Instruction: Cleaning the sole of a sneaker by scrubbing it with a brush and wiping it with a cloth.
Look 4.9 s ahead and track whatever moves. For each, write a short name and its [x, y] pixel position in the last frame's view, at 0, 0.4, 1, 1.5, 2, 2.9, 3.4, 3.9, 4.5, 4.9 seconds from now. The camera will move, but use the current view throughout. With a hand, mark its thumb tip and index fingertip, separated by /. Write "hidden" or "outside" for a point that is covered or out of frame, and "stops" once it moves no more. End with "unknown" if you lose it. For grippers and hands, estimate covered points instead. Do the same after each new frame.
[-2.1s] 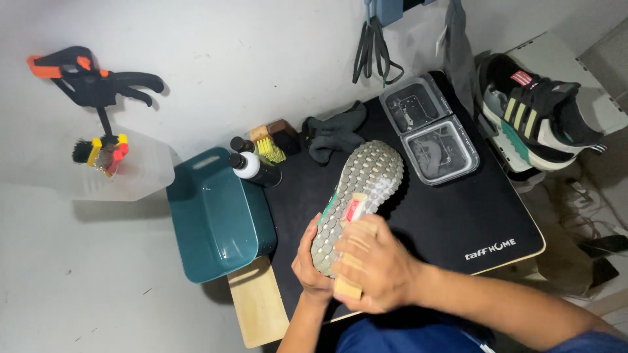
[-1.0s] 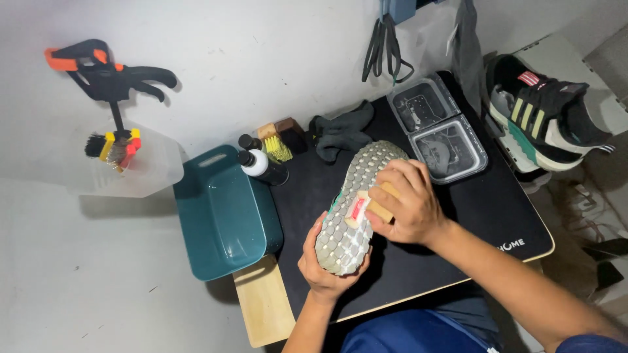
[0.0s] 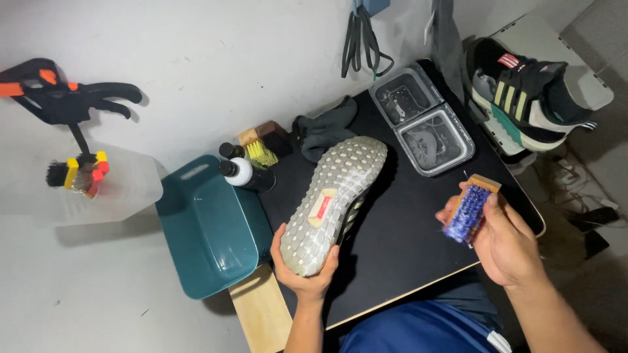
sneaker with grey studded sole: [329, 204] [324, 209] [321, 219] [325, 224] [320, 223] [327, 227] [330, 224] [333, 221] [333, 224] [333, 228]
wooden brush with blue bristles: [471, 209] [446, 217] [433, 203] stops
grey and yellow cloth: [325, 129] [325, 129] [325, 129] [317, 138] [340, 179] [354, 188] [370, 182] [369, 179] [369, 186] [370, 198]
left hand: [335, 248]/[284, 228] [324, 256]/[277, 231] [333, 263]/[279, 241] [338, 266]/[280, 244] [337, 261]/[279, 242] [343, 261]/[288, 244] [345, 261]/[291, 243] [347, 259]/[293, 240] [350, 258]/[295, 242] [350, 261]/[294, 245]
right hand: [493, 195]/[463, 188] [444, 238]/[445, 204] [394, 197]/[403, 159] [324, 150]/[331, 124] [348, 201]/[358, 192] [351, 213]/[362, 219] [380, 203]/[386, 203] [357, 213]/[358, 201] [341, 224]/[358, 222] [354, 235]/[359, 227]

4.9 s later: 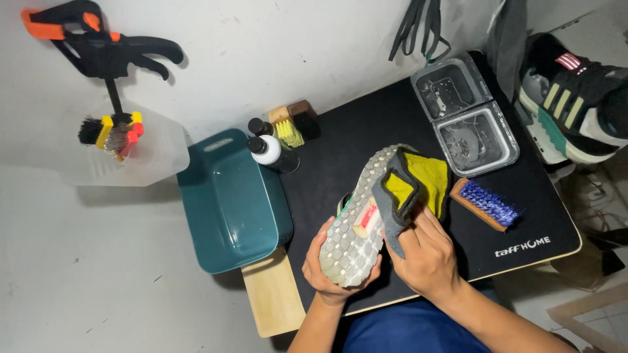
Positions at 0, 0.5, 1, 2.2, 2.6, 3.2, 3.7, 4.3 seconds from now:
sneaker with grey studded sole: [365, 220] [360, 205] [366, 214] [370, 205] [371, 200] [369, 207] [378, 216] [381, 210]
grey and yellow cloth: [409, 193] [388, 223] [452, 198] [391, 212] [379, 233] [376, 245] [442, 248] [381, 254]
left hand: [380, 256]/[323, 233] [372, 269]/[322, 232] [376, 256]/[320, 229] [364, 262]/[335, 238] [362, 264]/[326, 232] [347, 252]/[330, 233] [385, 256]/[328, 233] [370, 273]/[331, 234]
right hand: [387, 229]/[393, 221] [369, 278]/[368, 258] [485, 200]/[471, 177] [366, 257]/[391, 253] [367, 292]/[386, 293] [365, 299]/[383, 302] [477, 246]/[455, 221] [370, 299]/[385, 287]

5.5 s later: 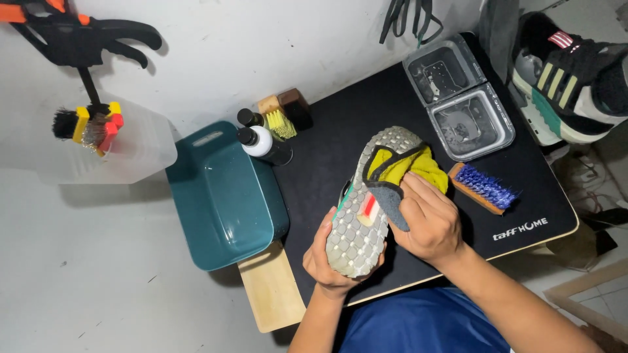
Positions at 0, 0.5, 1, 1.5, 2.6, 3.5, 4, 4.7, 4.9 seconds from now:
sneaker with grey studded sole: [369, 203] [367, 206] [372, 210] [365, 200] [371, 199] [364, 200] [375, 204] [385, 212] [387, 212]
grey and yellow cloth: [400, 178] [400, 182] [405, 187] [406, 210] [369, 250] [401, 211] [384, 244] [391, 250] [385, 240]
left hand: [386, 250]/[330, 224] [386, 256]/[327, 225] [388, 258]/[330, 229] [377, 243]/[320, 220] [348, 243]/[321, 223] [377, 252]/[321, 222] [361, 263]/[326, 227] [367, 265]/[339, 238] [381, 258]/[347, 237]
right hand: [382, 196]/[405, 213] [383, 204]/[404, 217] [382, 215]/[405, 229] [421, 219]/[405, 220] [362, 304]/[366, 292] [376, 252]/[392, 244] [367, 287]/[379, 286] [381, 269]/[394, 279] [376, 249]/[404, 261]

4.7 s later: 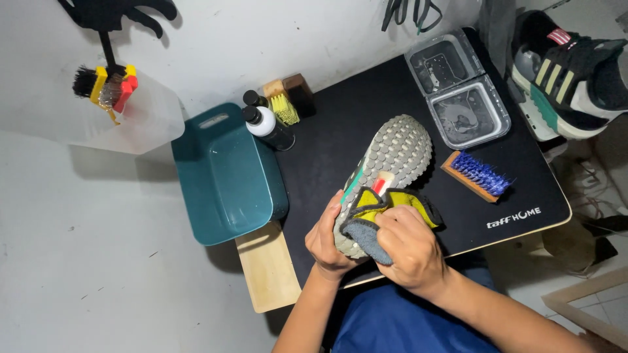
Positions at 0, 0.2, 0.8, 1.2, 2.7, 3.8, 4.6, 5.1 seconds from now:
sneaker with grey studded sole: [381, 182] [383, 182] [380, 180] [380, 181] [373, 175] [376, 177] [378, 173] [371, 171]
grey and yellow cloth: [385, 218] [381, 211] [385, 223] [382, 224] [380, 218] [383, 207] [372, 207] [399, 207]
left hand: [362, 232]/[336, 207] [375, 226]/[344, 206] [367, 226]/[335, 204] [364, 224]/[336, 205] [364, 230]/[326, 194] [380, 224]/[330, 195] [379, 237]/[332, 196] [373, 217]/[323, 189]
right hand: [375, 234]/[387, 245] [371, 219]/[398, 232] [377, 264]/[391, 260] [387, 273]/[382, 253] [384, 267]/[397, 252] [382, 204]/[402, 224] [375, 239]/[391, 232] [405, 204]/[410, 212]

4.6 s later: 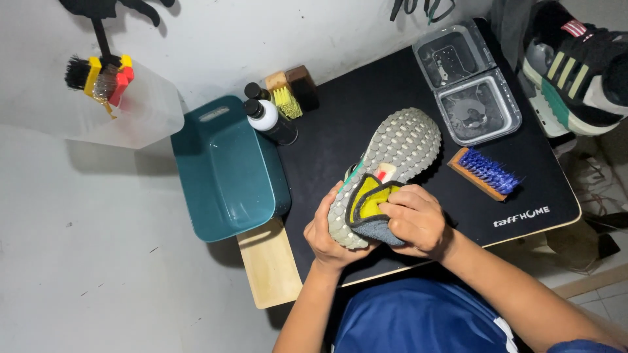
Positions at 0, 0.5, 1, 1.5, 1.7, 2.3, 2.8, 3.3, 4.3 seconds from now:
sneaker with grey studded sole: [383, 174] [375, 171] [369, 174] [377, 170] [375, 174] [383, 183] [376, 178] [376, 173] [367, 174]
grey and yellow cloth: [376, 208] [404, 207] [398, 189] [389, 200] [370, 222] [375, 229] [430, 193] [387, 194] [424, 226]
left hand: [384, 239]/[334, 196] [377, 218]/[325, 189] [378, 221]/[326, 190] [380, 223]/[327, 192] [357, 211]/[325, 193] [360, 217]/[336, 196] [382, 222]/[331, 192] [383, 225]/[331, 190] [363, 223]/[313, 186]
right hand: [380, 242]/[396, 233] [410, 204]/[415, 213] [379, 209]/[399, 219] [376, 220]/[397, 229] [376, 276]/[376, 254] [374, 283]/[372, 257] [454, 174]/[446, 183] [381, 225]/[391, 218] [443, 211]/[442, 224]

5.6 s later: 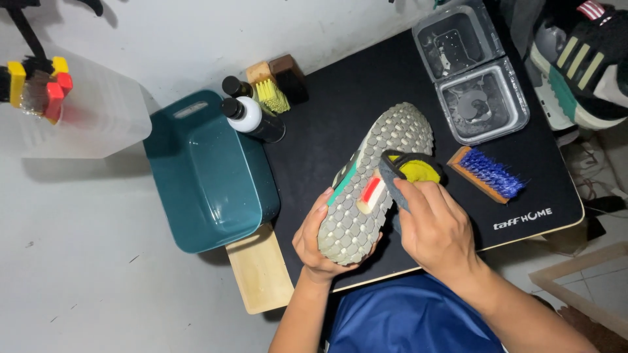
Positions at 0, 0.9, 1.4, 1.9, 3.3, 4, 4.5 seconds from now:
grey and yellow cloth: [408, 175] [363, 281] [396, 239] [395, 233] [399, 254] [407, 230] [401, 230]
left hand: [375, 255]/[326, 207] [371, 230]/[312, 195] [353, 244]/[306, 192] [354, 228]/[306, 183] [357, 234]/[300, 191] [365, 242]/[304, 206] [371, 241]/[303, 204]
right hand: [405, 195]/[397, 182] [352, 327]/[336, 313] [385, 241]/[414, 192] [388, 220]/[399, 174] [397, 269]/[389, 225] [392, 225]/[395, 192] [386, 242]/[398, 195]

